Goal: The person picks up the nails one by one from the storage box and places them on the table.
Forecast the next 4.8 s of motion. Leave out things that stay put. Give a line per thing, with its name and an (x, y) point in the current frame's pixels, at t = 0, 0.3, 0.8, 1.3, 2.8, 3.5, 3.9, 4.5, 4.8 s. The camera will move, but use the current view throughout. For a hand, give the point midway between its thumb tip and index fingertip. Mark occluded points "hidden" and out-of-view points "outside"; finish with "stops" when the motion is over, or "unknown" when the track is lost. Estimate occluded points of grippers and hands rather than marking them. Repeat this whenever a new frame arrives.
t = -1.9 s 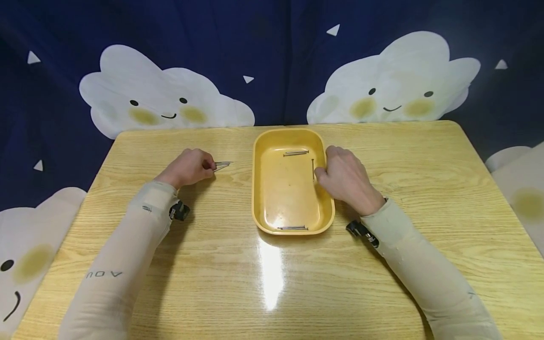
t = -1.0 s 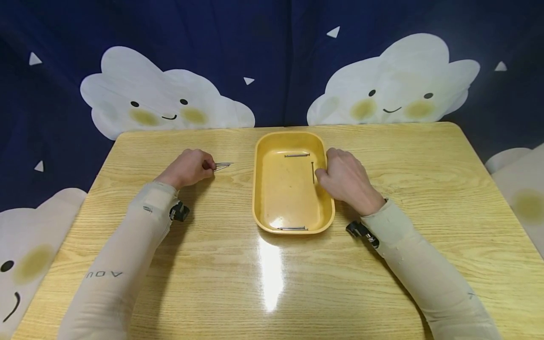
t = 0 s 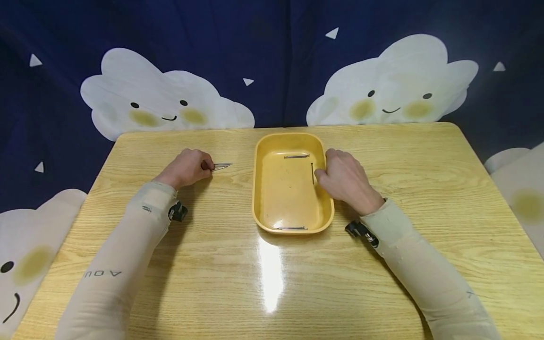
left hand: (215, 171) (215, 170) (215, 169) (213, 168) (227, 157) (253, 164) (271, 179) (282, 194) (285, 202)

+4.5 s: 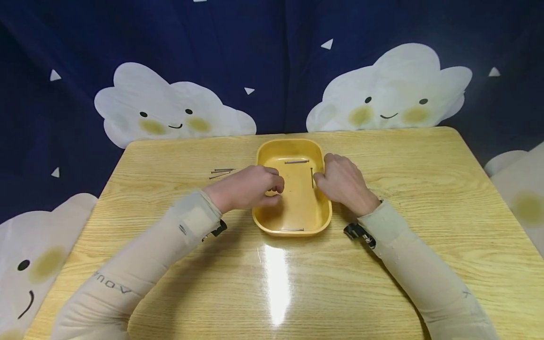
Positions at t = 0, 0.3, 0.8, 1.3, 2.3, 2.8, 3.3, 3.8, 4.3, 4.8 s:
thin metal nail: (291, 230) (291, 230) (291, 230) (291, 230) (293, 228) (293, 225) stops
left hand: (281, 196) (284, 204) (287, 220) (286, 225) (288, 228) (288, 227) (285, 225) (288, 222) (283, 220) (281, 219)

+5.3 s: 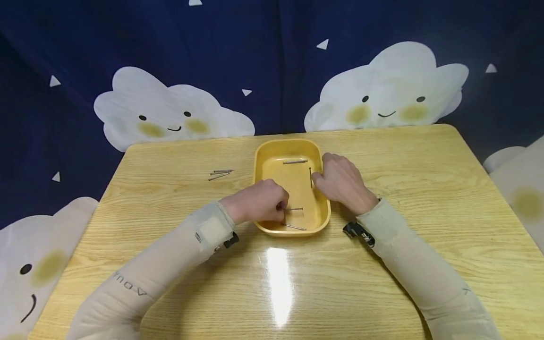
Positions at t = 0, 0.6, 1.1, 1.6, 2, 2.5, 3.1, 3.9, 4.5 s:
thin metal nail: (292, 209) (289, 202) (288, 200) (283, 194) (277, 184) (268, 179) (251, 173) (234, 178) (224, 176)
left hand: (281, 214) (279, 208) (279, 205) (275, 200) (271, 193) (263, 190) (249, 185) (232, 188) (223, 187)

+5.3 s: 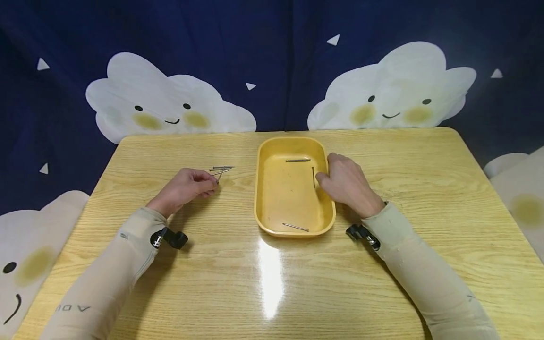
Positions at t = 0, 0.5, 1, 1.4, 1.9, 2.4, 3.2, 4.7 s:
left hand: (219, 184) (216, 183) (216, 183) (213, 183) (211, 182) (209, 178) (214, 169) (261, 186)

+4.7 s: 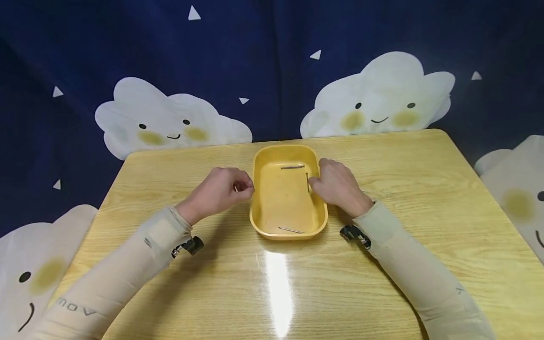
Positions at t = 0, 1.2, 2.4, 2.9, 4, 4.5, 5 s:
left hand: (254, 191) (282, 220) (285, 231) stops

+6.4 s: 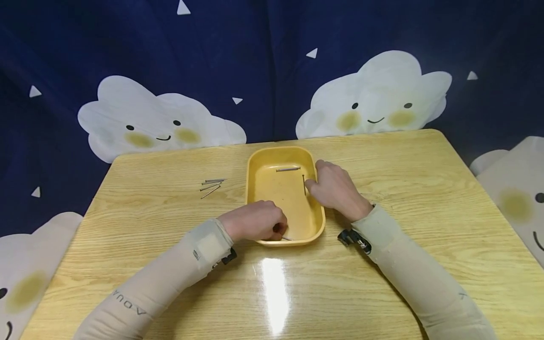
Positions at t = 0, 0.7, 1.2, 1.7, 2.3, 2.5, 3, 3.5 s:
thin metal nail: (282, 238) (287, 237) (288, 235) (289, 233) (291, 229) (291, 229) (294, 225) (294, 225)

